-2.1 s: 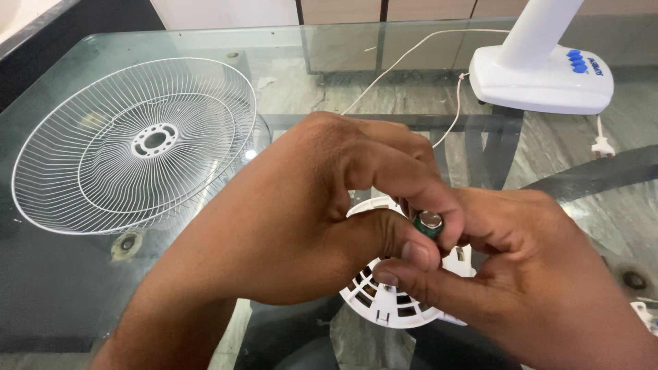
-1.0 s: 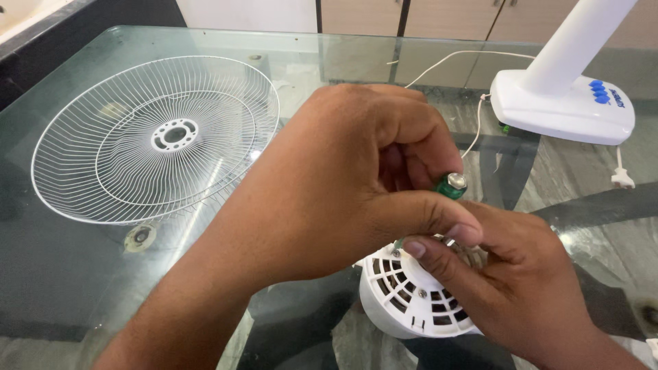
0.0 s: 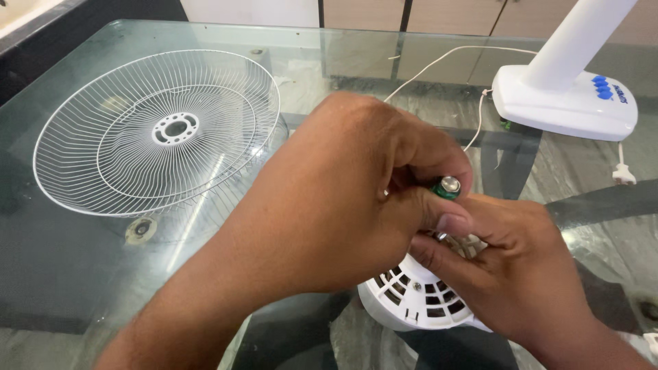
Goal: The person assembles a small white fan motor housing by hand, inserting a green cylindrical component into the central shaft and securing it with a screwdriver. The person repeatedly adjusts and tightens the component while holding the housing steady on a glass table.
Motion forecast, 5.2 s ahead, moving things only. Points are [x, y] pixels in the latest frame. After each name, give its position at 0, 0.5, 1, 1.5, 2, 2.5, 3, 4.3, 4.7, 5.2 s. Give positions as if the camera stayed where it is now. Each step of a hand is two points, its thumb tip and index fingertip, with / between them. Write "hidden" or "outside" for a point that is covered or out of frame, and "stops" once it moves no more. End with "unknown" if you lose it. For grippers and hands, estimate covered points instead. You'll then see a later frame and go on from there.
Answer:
green screwdriver: [442, 193] [431, 200] [435, 188] [440, 194] [444, 195] [439, 193] [428, 199] [408, 176] [351, 169] [369, 164]
white fan motor housing: [414, 286] [413, 285] [414, 286] [415, 288] [416, 288] [413, 289] [417, 285] [437, 262] [371, 237] [370, 212]
left hand: [448, 216]/[455, 189] [448, 213]/[460, 190] [466, 224]/[402, 190] [461, 226]/[455, 180] [448, 217]/[448, 182] [442, 216]/[445, 189] [438, 215]/[446, 198] [444, 210]/[410, 185] [379, 204]/[383, 189] [376, 199]/[377, 178]
right hand: [413, 246]/[414, 230] [401, 247]/[406, 233] [403, 243]/[401, 228] [408, 247]/[395, 221] [410, 251]/[406, 235] [405, 250]/[399, 228] [405, 249]/[400, 222] outside outside outside

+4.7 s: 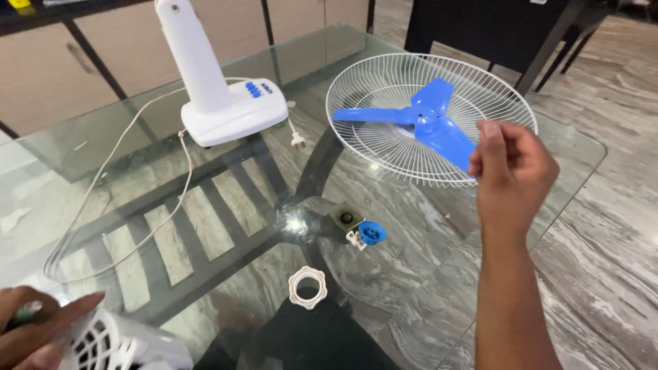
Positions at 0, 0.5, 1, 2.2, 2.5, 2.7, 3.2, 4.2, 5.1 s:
green screwdriver: [25, 313] [23, 303] [22, 291] [16, 315] [15, 315] [18, 314] [16, 318] [8, 322] outside
white fan motor housing: [118, 347] [102, 324] [132, 359] outside outside outside [167, 356] [173, 357] outside
small metal screw: hidden [452, 221] hidden hidden hidden outside outside outside outside
left hand: [96, 314]/[104, 292] [94, 311]/[87, 288] [77, 327]/[64, 302] [34, 318]/outside [53, 325]/outside [56, 325]/outside [67, 319]/outside [54, 329]/outside outside
right hand: [487, 128]/[478, 131] [449, 224]/[455, 217] [437, 210]/[441, 204] outside/[110, 365] [138, 366]/[123, 367] outside/[106, 366] outside outside/[97, 365] [96, 302]/[132, 279]

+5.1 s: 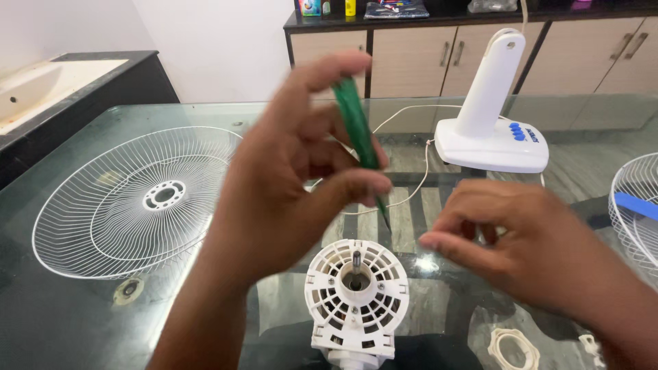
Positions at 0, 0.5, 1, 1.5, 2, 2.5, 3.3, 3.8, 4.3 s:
green screwdriver: [359, 134] [410, 203] [389, 238] [387, 237] [385, 237] [387, 239] stops
left hand: [389, 181]/[361, 64] [408, 229]/[429, 173] [395, 216]/[410, 196] [394, 217]/[407, 197] [396, 218]/[411, 200] [390, 215]/[410, 207] [386, 217]/[410, 213] [390, 226]/[413, 212] [376, 223]/[411, 219]
right hand: [429, 249]/[450, 248] [404, 255]/[418, 252] [391, 268]/[406, 258] [387, 272]/[407, 261] [386, 271]/[408, 263] [389, 275]/[409, 265] [385, 274]/[408, 266] [391, 278]/[412, 270] [387, 272]/[379, 259]

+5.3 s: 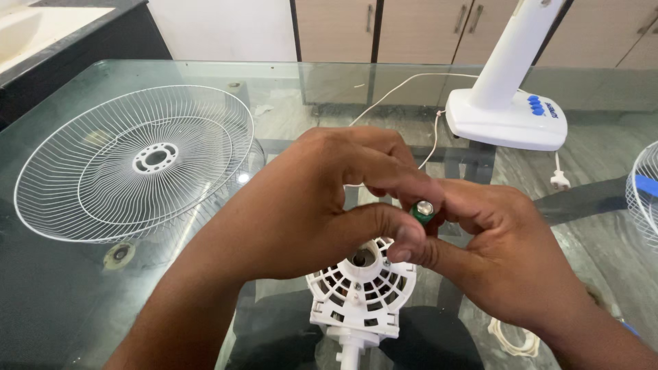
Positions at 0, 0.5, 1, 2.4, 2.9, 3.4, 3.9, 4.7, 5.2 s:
green screwdriver: [419, 218] [409, 218] [428, 202] [418, 205] [418, 207] [417, 211] [404, 222] [423, 213] [410, 218]
left hand: [421, 229]/[448, 197] [423, 208]/[448, 193] [434, 218]/[447, 195] [412, 224]/[434, 201] [423, 228]/[442, 193] [417, 223]/[446, 193] [390, 208]/[448, 201] [419, 236]/[462, 207] [405, 217]/[456, 196]
right hand: [395, 250]/[382, 184] [413, 230]/[395, 207] [408, 241]/[407, 219] [398, 245]/[405, 230] [395, 249]/[398, 227] [399, 243]/[388, 204] [408, 239]/[390, 210] [403, 250]/[391, 217] [406, 240]/[387, 204]

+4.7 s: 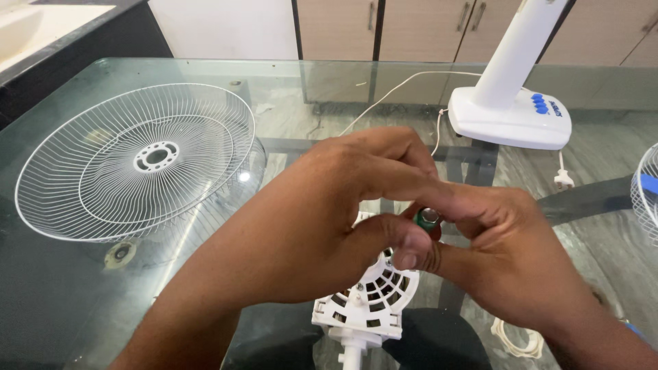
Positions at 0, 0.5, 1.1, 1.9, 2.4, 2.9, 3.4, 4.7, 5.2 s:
green screwdriver: [424, 223] [410, 227] [410, 227] [427, 217] [413, 223] [420, 206] [417, 208] [400, 227] [395, 230]
left hand: [419, 245]/[462, 217] [405, 226]/[455, 206] [415, 229]/[456, 208] [438, 239]/[463, 206] [407, 210]/[442, 197] [444, 225]/[439, 192] [415, 215]/[435, 192] [406, 209]/[413, 204] [395, 207]/[413, 199]
right hand: [403, 258]/[390, 225] [405, 249]/[386, 212] [407, 244]/[384, 208] [405, 251]/[390, 213] [409, 241]/[395, 213] [391, 243]/[405, 221] [401, 239]/[405, 216] [414, 232]/[404, 203] [412, 230]/[405, 200]

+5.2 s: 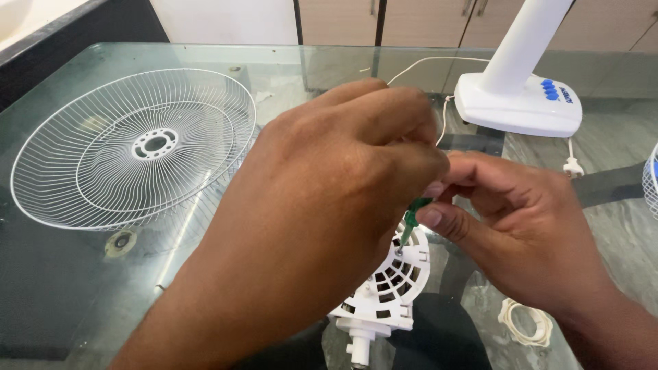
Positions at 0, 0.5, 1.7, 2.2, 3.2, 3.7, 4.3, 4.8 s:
green screwdriver: [412, 216] [419, 218] [423, 197] [432, 199] [446, 245] [428, 247] [419, 253] [449, 197]
white fan motor housing: [386, 280] [386, 280] [386, 280] [370, 269] [377, 253] [370, 240] [365, 243] [372, 247]
left hand: [413, 190]/[432, 182] [412, 198]/[441, 180] [421, 214]/[422, 122] [348, 289]/[398, 210] [390, 278]/[388, 228] [384, 260]/[377, 208] [396, 273]/[382, 230] [385, 274]/[381, 237]
right hand: [425, 217]/[417, 185] [422, 222]/[410, 194] [412, 228]/[415, 210] [399, 223]/[421, 183] [427, 259]/[447, 236] [439, 283]/[436, 238] [441, 291]/[460, 283] [476, 226]/[464, 197]

